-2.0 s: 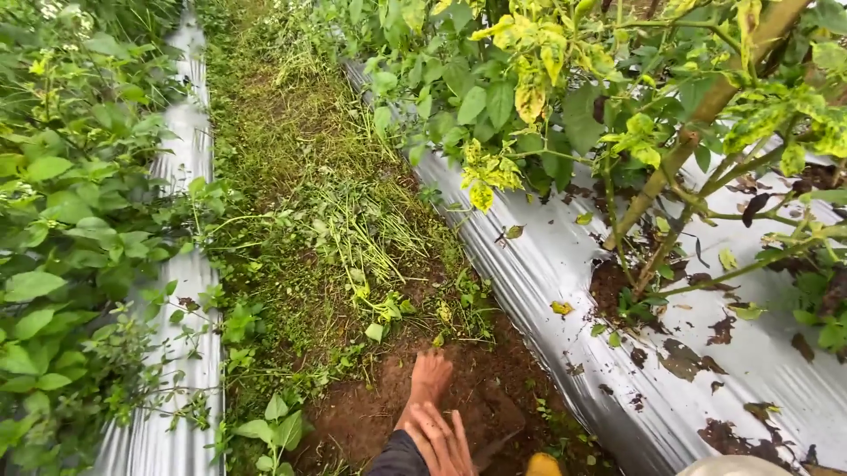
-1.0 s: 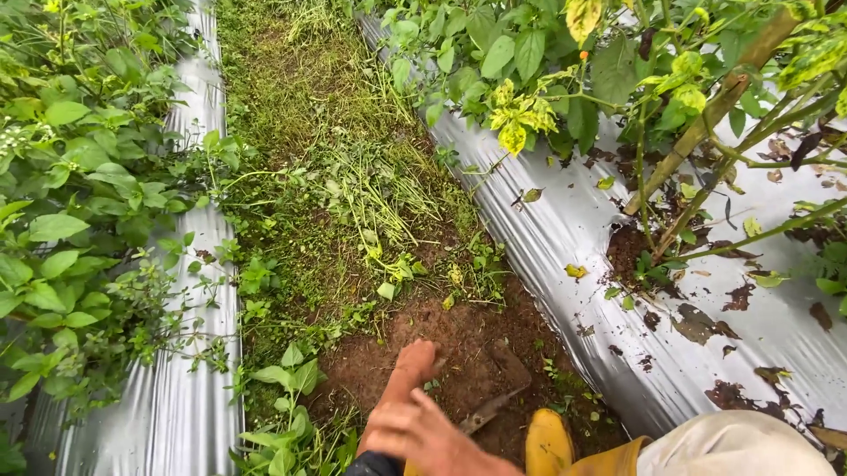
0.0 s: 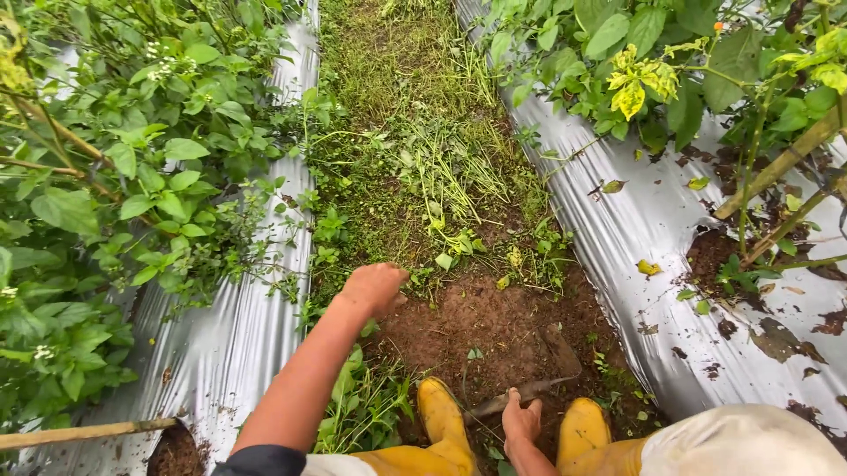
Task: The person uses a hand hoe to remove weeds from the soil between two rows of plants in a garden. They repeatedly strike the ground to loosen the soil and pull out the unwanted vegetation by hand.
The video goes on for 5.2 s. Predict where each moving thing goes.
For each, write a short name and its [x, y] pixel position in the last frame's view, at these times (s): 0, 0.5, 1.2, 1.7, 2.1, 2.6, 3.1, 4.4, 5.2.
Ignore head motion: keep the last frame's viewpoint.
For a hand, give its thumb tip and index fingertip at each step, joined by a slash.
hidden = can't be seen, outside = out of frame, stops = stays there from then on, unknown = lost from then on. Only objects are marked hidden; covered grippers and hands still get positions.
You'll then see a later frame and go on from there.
hand hoe with wooden handle: [532, 389] [545, 309] [529, 296] [515, 276] [509, 282] [512, 268] [505, 266] [509, 269] [504, 283]
left hand: [407, 303]/[405, 288] [409, 316]/[411, 300] [429, 302]/[431, 295] [422, 282]/[425, 276] [432, 286]/[431, 273] [461, 312]/[458, 300] [457, 313]/[453, 305] [459, 328]/[460, 326] [457, 323]/[459, 325]
right hand: [515, 388]/[540, 403] [531, 322]/[535, 330] [507, 330]/[522, 331] [501, 295]/[509, 302] [499, 296]/[504, 303] [502, 280]/[504, 284] [505, 273]/[503, 283] [500, 289]/[497, 298] [502, 299]/[502, 312]

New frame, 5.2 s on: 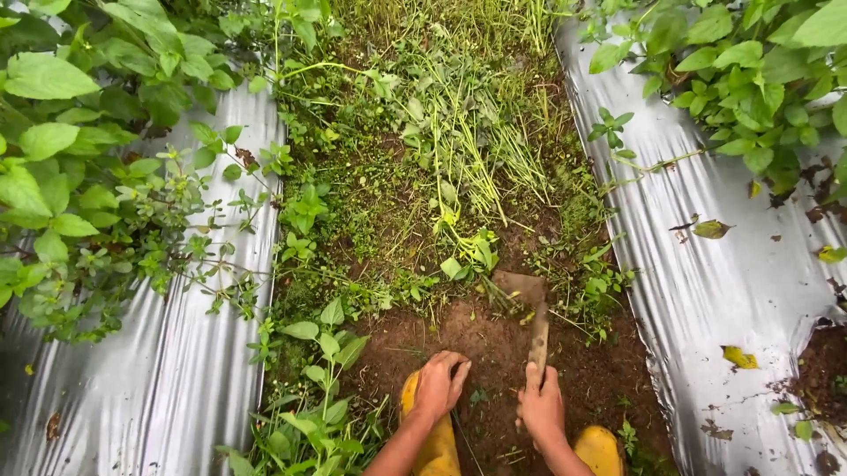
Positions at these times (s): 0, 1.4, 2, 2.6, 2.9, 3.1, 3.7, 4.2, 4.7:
hand hoe with wooden handle: [540, 333] [554, 331] [529, 357] [534, 297] [541, 293] [528, 298] [505, 359] [538, 321] [530, 316]
left hand: [467, 363]/[467, 363] [467, 361]/[465, 363] [464, 358]/[463, 359] [462, 360]/[462, 359] [463, 360]/[463, 360] [462, 360]/[463, 359] [462, 357]/[461, 352] [458, 360]/[453, 338] [448, 349]/[434, 322]
right hand: [536, 358]/[531, 371] [548, 348]/[540, 356] [520, 387]/[512, 393] [525, 318]/[521, 326] [525, 315]/[520, 320] [523, 317]/[518, 323] [503, 401]/[504, 410] [526, 346]/[520, 352] [515, 341]/[509, 347]

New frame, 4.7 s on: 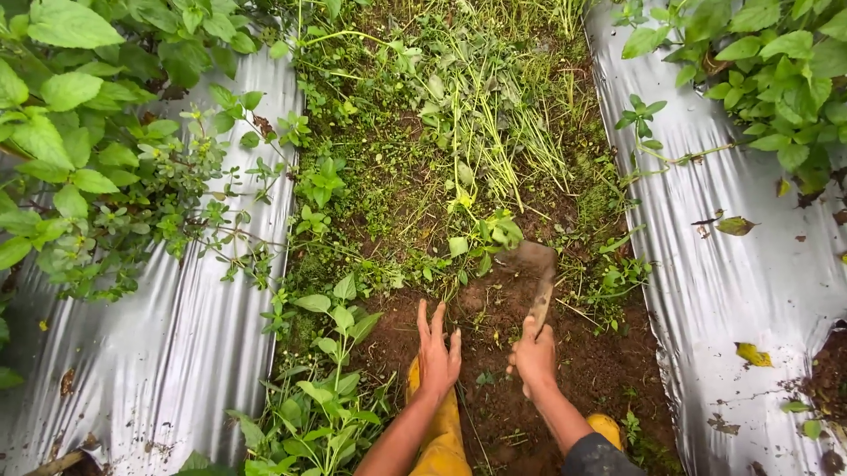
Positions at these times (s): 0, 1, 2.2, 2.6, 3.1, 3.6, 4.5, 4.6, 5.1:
hand hoe with wooden handle: [541, 301] [560, 315] [529, 279] [549, 263] [518, 267] [511, 269] [524, 311] [530, 286] [520, 285]
left hand: [456, 330]/[443, 302] [451, 329]/[455, 322] [476, 356]/[476, 352] [477, 361]/[476, 359] [467, 343]/[467, 342] [468, 344]/[467, 343] [469, 350]/[468, 328] stops
right hand: [525, 325]/[518, 332] [540, 343]/[530, 351] [521, 303]/[515, 309] [526, 288]/[519, 295] [515, 283]/[510, 291] [508, 288]/[502, 298] [514, 336]/[505, 347] [515, 317]/[506, 326] [507, 311]/[501, 317]

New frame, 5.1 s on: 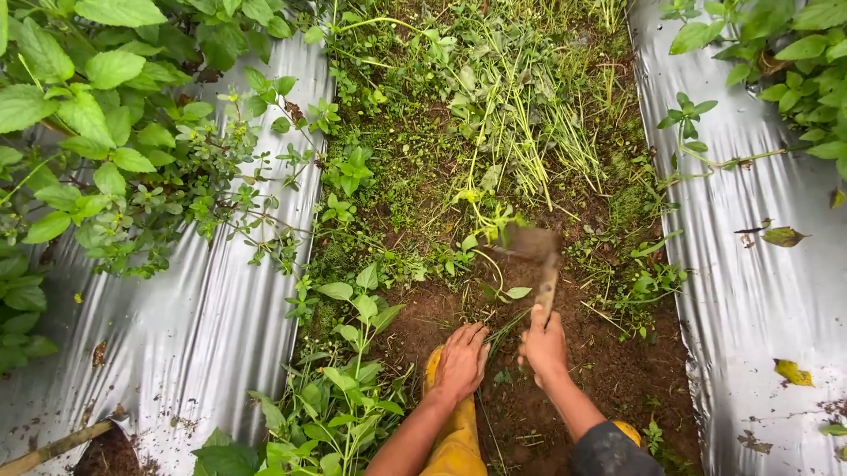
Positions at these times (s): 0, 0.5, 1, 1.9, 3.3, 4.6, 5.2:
hand hoe with wooden handle: [547, 287] [535, 292] [541, 301] [540, 331] [529, 310] [545, 363] [543, 372]
left hand: [488, 347]/[488, 331] [487, 344]/[487, 329] [486, 344]/[487, 331] [481, 345]/[478, 321] [480, 343]/[478, 323] [512, 375]/[480, 318] [493, 374]/[474, 328]
right hand: [532, 313]/[525, 319] [523, 319]/[517, 326] [526, 325]/[519, 330] [527, 364]/[520, 375] [523, 335]/[519, 339] [542, 398]/[534, 404] [530, 403]/[520, 412]

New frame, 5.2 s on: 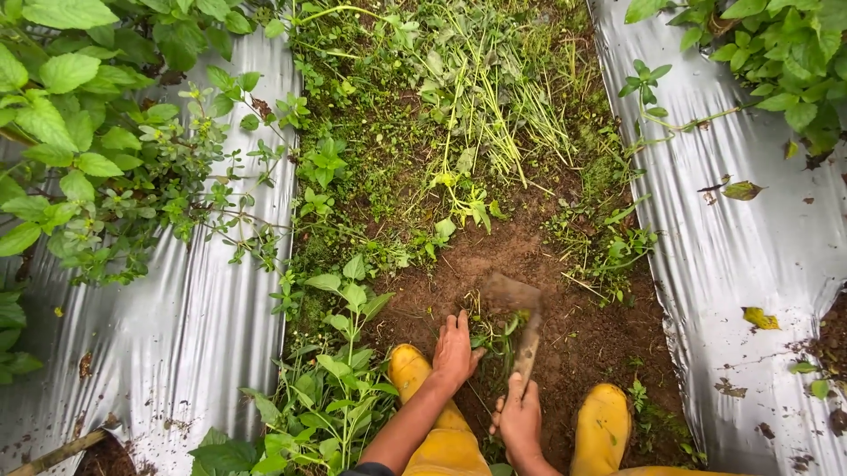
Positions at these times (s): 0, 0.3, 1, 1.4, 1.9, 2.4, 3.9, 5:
hand hoe with wooden handle: [528, 344] [542, 343] [502, 355] [432, 347] [374, 364] [437, 318] [459, 233] [476, 281]
small bunch of uprooted weeds: [490, 337] [489, 337] [463, 333] [364, 325] [314, 385] hidden hidden hidden
left hand: [481, 351]/[460, 309] [481, 351]/[455, 295] [452, 349]/[451, 327] [372, 347]/[369, 320] [331, 398]/[329, 376] [345, 355]/[329, 361] [433, 265]/[432, 246] [448, 305]/[445, 286]
right hand: [517, 374]/[508, 384] [525, 369]/[515, 379] [492, 388]/[488, 399] [437, 382]/[433, 393] [397, 399]/[401, 393] [447, 368]/[451, 364] [464, 248]/[464, 265] [478, 313]/[473, 320]

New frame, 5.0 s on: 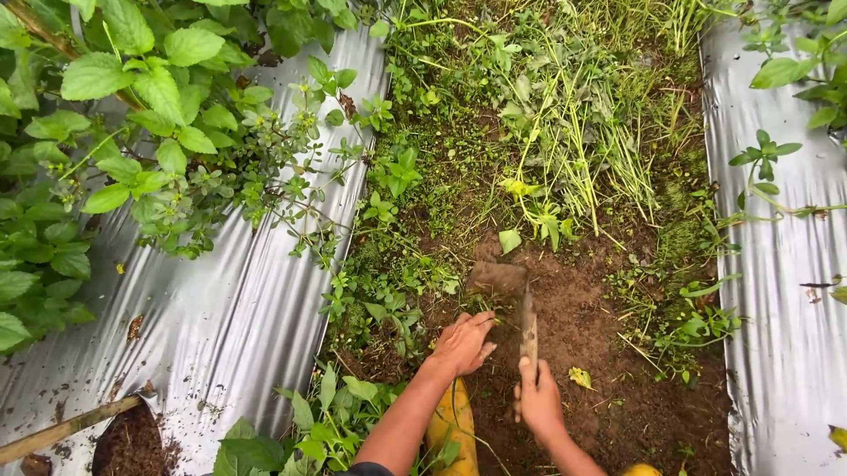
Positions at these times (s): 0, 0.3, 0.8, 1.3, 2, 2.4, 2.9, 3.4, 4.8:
hand hoe with wooden handle: [528, 325] [529, 304] [520, 293] [516, 300] [517, 341] [541, 305] [542, 307] [530, 323] [518, 280]
left hand: [492, 342]/[491, 320] [486, 347]/[483, 322] [495, 349]/[488, 318] [492, 342]/[490, 328] [460, 322]/[470, 313] [451, 341]/[469, 318] [451, 339]/[468, 316] [450, 326]/[463, 313] [448, 326]/[452, 321]
right hand: [525, 360]/[516, 365] [531, 330]/[523, 336] [520, 318]/[517, 326] [520, 327]/[517, 332] [515, 382]/[514, 386] [535, 336]/[529, 339] [528, 338]/[524, 342] [525, 358]/[520, 358] [508, 303]/[505, 316]

